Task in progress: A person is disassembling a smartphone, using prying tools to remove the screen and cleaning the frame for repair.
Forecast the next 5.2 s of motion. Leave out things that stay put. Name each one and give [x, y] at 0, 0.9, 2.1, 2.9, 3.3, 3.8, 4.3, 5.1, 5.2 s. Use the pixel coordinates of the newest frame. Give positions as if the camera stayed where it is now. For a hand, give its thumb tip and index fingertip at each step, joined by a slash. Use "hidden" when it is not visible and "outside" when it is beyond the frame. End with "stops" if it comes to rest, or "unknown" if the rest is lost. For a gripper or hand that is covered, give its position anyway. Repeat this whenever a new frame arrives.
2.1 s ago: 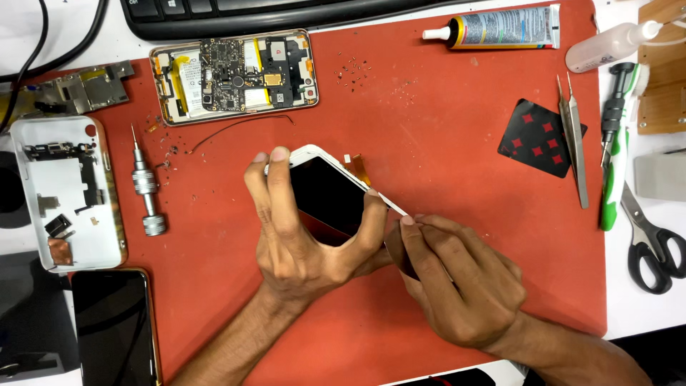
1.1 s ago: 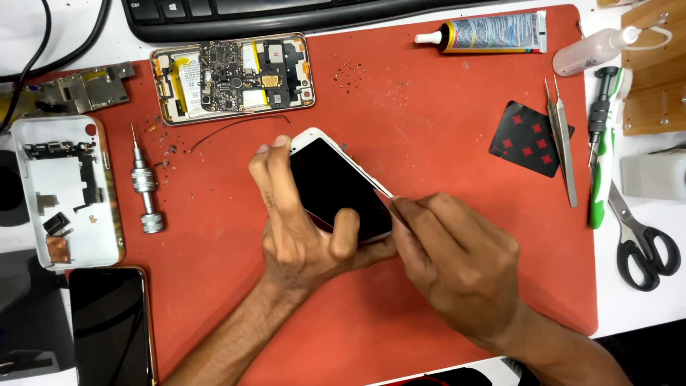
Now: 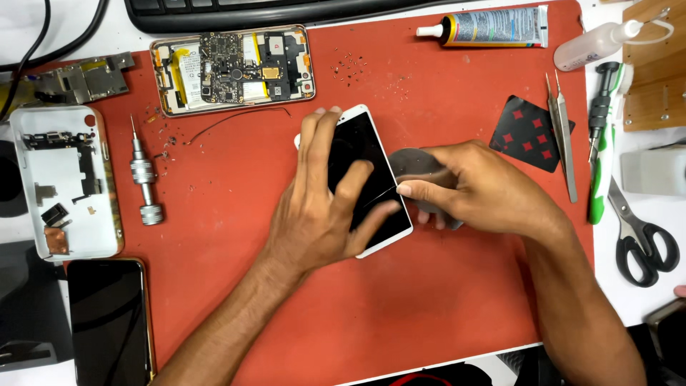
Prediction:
white smartphone with cracked screen: [356, 182] [357, 188] [349, 159] [337, 170] [338, 171] [338, 170] [364, 186] [327, 167] [322, 165]
thin shiny metal prying card: [421, 177] [446, 214] [448, 156] [413, 192] [413, 190] [416, 190] [464, 168] [419, 204] [410, 214]
left hand: [397, 203]/[365, 163] [368, 177]/[371, 141] [355, 183]/[325, 112] [360, 194]/[320, 125] [359, 192]/[318, 126] [363, 192]/[314, 132] [376, 210]/[352, 137] [297, 134]/[268, 107] [295, 133]/[270, 91]
right hand: [398, 187]/[408, 202] [434, 238]/[446, 233] [429, 147]/[433, 139] [392, 188]/[392, 184] [391, 183]/[389, 179] [392, 184]/[399, 187] [442, 156]/[454, 164] [391, 229]/[437, 209] [391, 244]/[391, 227]

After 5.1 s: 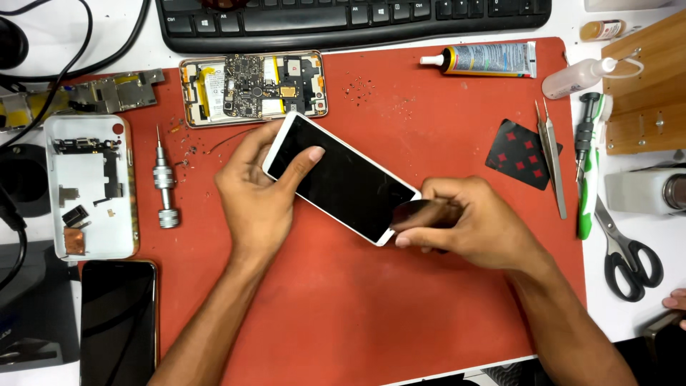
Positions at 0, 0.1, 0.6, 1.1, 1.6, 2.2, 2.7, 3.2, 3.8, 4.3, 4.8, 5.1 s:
white smartphone with cracked screen: [341, 180] [337, 177] [375, 213] [376, 217] [374, 215] [372, 219] [374, 217] [373, 216] [371, 216] stops
thin shiny metal prying card: [424, 217] [414, 227] [440, 178] [430, 197] [429, 195] [426, 193] [430, 198] [428, 226] [425, 226] [423, 227] [425, 238] [424, 235]
left hand: [315, 149]/[290, 124] [315, 148]/[294, 110] [382, 180]/[386, 139] [386, 198]/[392, 152] [403, 286]/[379, 173] [382, 285]/[388, 195] [379, 285]/[391, 198] [375, 285]/[386, 200] [372, 285]/[384, 206] [371, 285]/[381, 203] [373, 285]/[380, 201] [374, 281]/[378, 197]
right hand: [398, 240]/[441, 222] [396, 255]/[397, 238] [419, 173]/[420, 172] [410, 199]/[414, 209] [406, 193]/[420, 210] [404, 191]/[409, 200] [411, 202]/[418, 210] [415, 235]/[428, 246] [406, 230]/[410, 239] [407, 230]/[418, 250] [407, 244]/[425, 267] [403, 240]/[419, 259]

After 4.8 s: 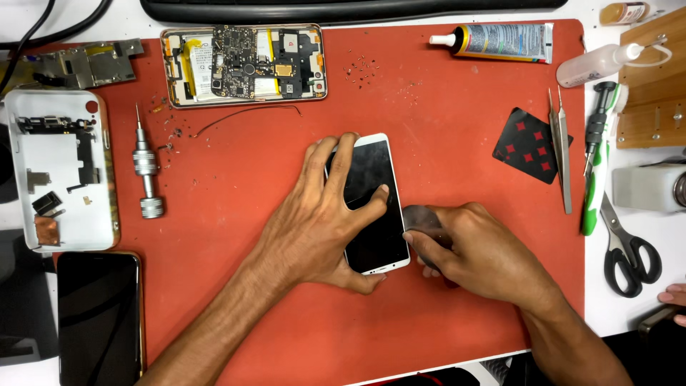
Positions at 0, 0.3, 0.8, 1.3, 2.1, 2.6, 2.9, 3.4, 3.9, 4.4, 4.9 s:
white smartphone with cracked screen: [368, 205] [366, 204] [369, 204] [365, 204] [362, 187] [361, 181] [358, 185] [357, 186] [360, 190] [361, 188] [365, 193]
thin shiny metal prying card: [427, 229] [426, 226] [431, 236] [429, 238] [440, 213] [440, 225] [433, 226] [435, 231] [433, 229] [435, 227] [449, 221]
left hand: [371, 278]/[381, 191] [372, 274]/[380, 187] [379, 272]/[386, 187] [384, 265]/[376, 195] [399, 260]/[403, 155] [415, 244]/[395, 160] [413, 248]/[397, 177] [414, 249]/[397, 181] [419, 241]/[403, 181] [421, 237]/[405, 178] [418, 244]/[384, 194]
right hand: [408, 236]/[426, 260] [404, 232]/[419, 252] [410, 247]/[421, 250] [406, 251]/[416, 255] [415, 225]/[419, 233] [424, 230]/[457, 245] [425, 221]/[426, 225] [423, 224]/[430, 229] [424, 217]/[431, 226] [425, 214]/[429, 216] [405, 228]/[432, 202]

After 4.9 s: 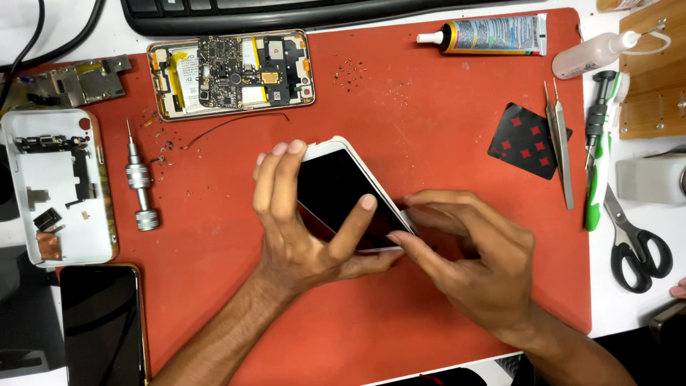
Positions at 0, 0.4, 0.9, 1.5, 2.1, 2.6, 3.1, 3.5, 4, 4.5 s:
white smartphone with cracked screen: [349, 200] [346, 207] [342, 197] [337, 189] [339, 191] stops
thin shiny metal prying card: [435, 225] [442, 229] [437, 211] [417, 205] [412, 197] [409, 195] [408, 207] [405, 218] [407, 219] [403, 210]
left hand: [406, 249]/[364, 202] [355, 210]/[305, 141] [348, 197]/[305, 141] [350, 187]/[304, 128] [351, 176]/[315, 128] [347, 174]/[314, 127] [346, 176]/[317, 128] [340, 179]/[318, 130] stops
right hand: [392, 234]/[417, 207] [401, 239]/[420, 217] [401, 217]/[419, 207] [384, 212]/[398, 197] [389, 194]/[396, 204] [387, 191]/[402, 209] [390, 208]/[415, 231] [390, 218]/[422, 243] [388, 223]/[416, 241] [381, 214]/[403, 236]

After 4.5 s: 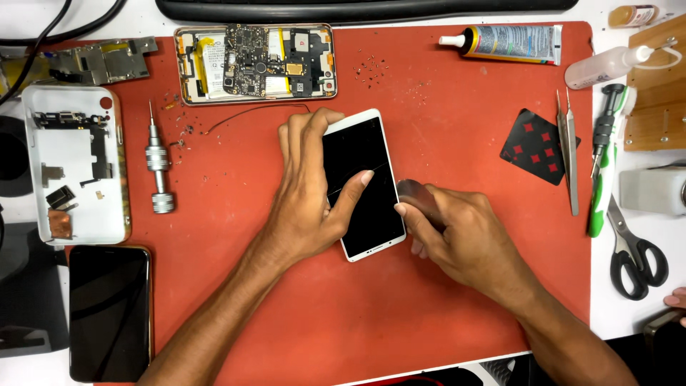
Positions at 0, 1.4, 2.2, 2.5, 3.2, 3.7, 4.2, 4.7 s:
white smartphone with cracked screen: [360, 186] [348, 206] [337, 197] stops
thin shiny metal prying card: [421, 205] [413, 260] [418, 248] [429, 242] [412, 231] stops
left hand: [368, 170]/[344, 119] [356, 181]/[337, 129] [370, 186]/[312, 136] [370, 184]/[304, 136] [371, 179]/[304, 137] stops
right hand: [400, 208]/[419, 231] [388, 270]/[387, 235] [399, 245]/[419, 245] [409, 238]/[439, 258] [396, 225]/[426, 250] [395, 223]/[424, 247] [395, 220]/[421, 243] [394, 221]/[420, 240]

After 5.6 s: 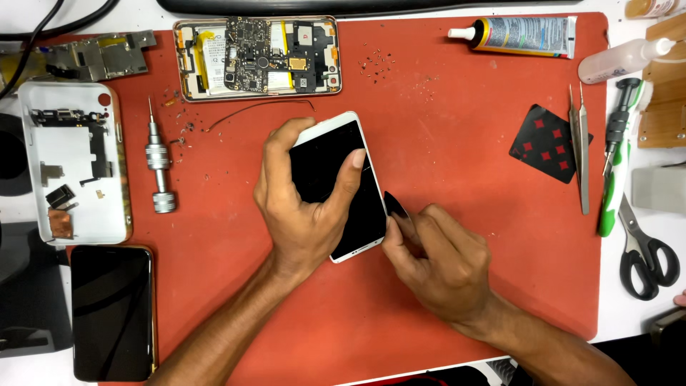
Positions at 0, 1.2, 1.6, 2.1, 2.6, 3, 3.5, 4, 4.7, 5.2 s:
white smartphone with cracked screen: [338, 188] [340, 193] [343, 193] [344, 200] [343, 208] [347, 215] [348, 216] [347, 202] [336, 175] [378, 183]
thin shiny metal prying card: [401, 220] [415, 214] [421, 211] [424, 223] [420, 239] [415, 248] [413, 250] [421, 227] [440, 194] [492, 165]
left hand: [355, 154]/[309, 125] [354, 164]/[314, 131] [359, 166]/[320, 133] [359, 172]/[320, 140] [347, 177]/[320, 139] [360, 197]/[332, 144] [360, 200]/[335, 143] [372, 189]/[338, 128] [347, 150]/[287, 118] [403, 217]/[378, 119]
right hand: [396, 214]/[419, 253] [397, 209]/[436, 241] [398, 209]/[419, 233] [398, 226]/[432, 243] [396, 245]/[430, 258] [388, 253]/[420, 262] [387, 257]/[412, 264] [395, 232]/[407, 250] [402, 222]/[410, 183] [442, 183]/[451, 185]

